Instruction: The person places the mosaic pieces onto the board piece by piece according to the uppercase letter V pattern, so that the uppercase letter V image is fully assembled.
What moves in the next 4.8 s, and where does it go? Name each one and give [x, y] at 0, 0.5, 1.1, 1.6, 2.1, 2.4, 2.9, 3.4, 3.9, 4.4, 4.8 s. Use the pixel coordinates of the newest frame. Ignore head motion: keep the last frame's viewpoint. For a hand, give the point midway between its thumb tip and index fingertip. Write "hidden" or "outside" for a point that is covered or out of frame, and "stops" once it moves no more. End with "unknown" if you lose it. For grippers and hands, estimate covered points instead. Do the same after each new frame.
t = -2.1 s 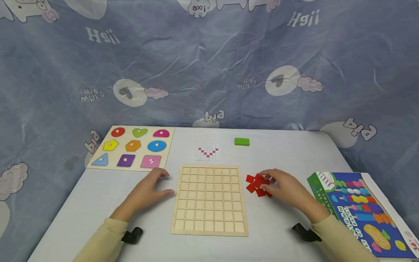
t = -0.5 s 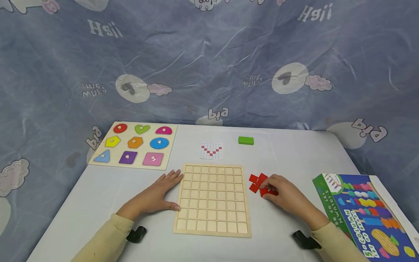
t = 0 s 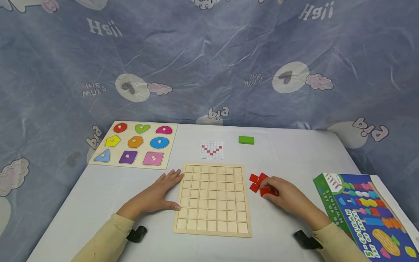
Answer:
red square mosaic tile: [264, 191] [261, 191] [251, 190] [238, 196] [230, 200] [223, 204] [216, 211] [213, 213] stops
right hand: [268, 194] [267, 192] [256, 190] [244, 195] [235, 199] [229, 204] [221, 211] [216, 215] stops

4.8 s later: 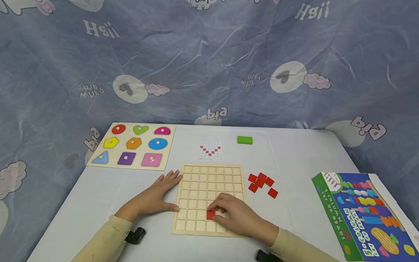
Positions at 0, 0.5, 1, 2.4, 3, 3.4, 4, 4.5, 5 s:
red square mosaic tile: [253, 188] [253, 188] [253, 188] [253, 187] [253, 189] [253, 190] [251, 188] [246, 188] [238, 189]
right hand: [215, 215] [220, 212] [236, 202] [257, 188] [256, 190] [256, 192] [256, 188] [251, 188] [244, 189]

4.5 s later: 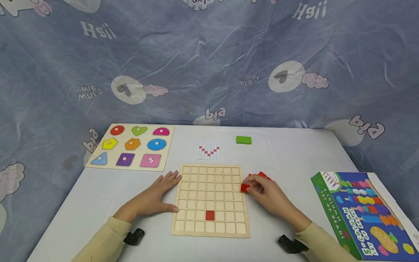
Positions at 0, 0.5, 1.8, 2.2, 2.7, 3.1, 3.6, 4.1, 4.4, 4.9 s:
red square mosaic tile: [245, 188] [237, 189] [207, 202] [201, 204] stops
right hand: [250, 188] [243, 189] [211, 202] [206, 203] [205, 205] [204, 205] [204, 205] [205, 204] [208, 203] [217, 200]

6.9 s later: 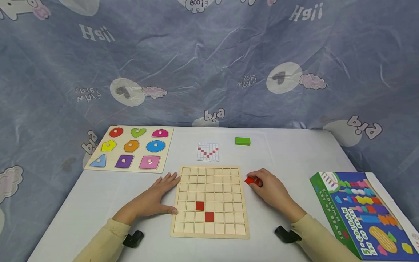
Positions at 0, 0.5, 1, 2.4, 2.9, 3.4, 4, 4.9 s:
red square mosaic tile: [249, 180] [249, 181] [249, 182] [238, 186] [229, 187] [216, 189] [200, 193] [192, 196]
right hand: [254, 181] [254, 182] [254, 182] [243, 185] [235, 186] [222, 188] [206, 191] [196, 195]

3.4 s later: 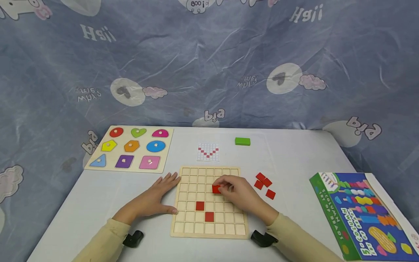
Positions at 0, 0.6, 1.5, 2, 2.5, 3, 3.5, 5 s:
red square mosaic tile: [216, 189] [201, 193] [192, 196] stops
right hand: [223, 188] [206, 191] [197, 195] [196, 196] [195, 197] [196, 194] [203, 192] [244, 188]

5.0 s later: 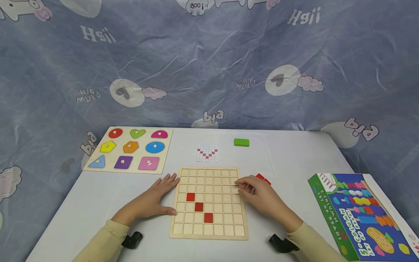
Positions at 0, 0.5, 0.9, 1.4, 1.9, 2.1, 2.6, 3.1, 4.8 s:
red square mosaic tile: hidden hidden [258, 185] [257, 186] [253, 189] [253, 189] [253, 190] [252, 190] [231, 188]
right hand: [243, 189] [253, 185] [259, 185] [261, 187] [257, 189] [257, 190] [257, 192] [256, 190] [238, 188]

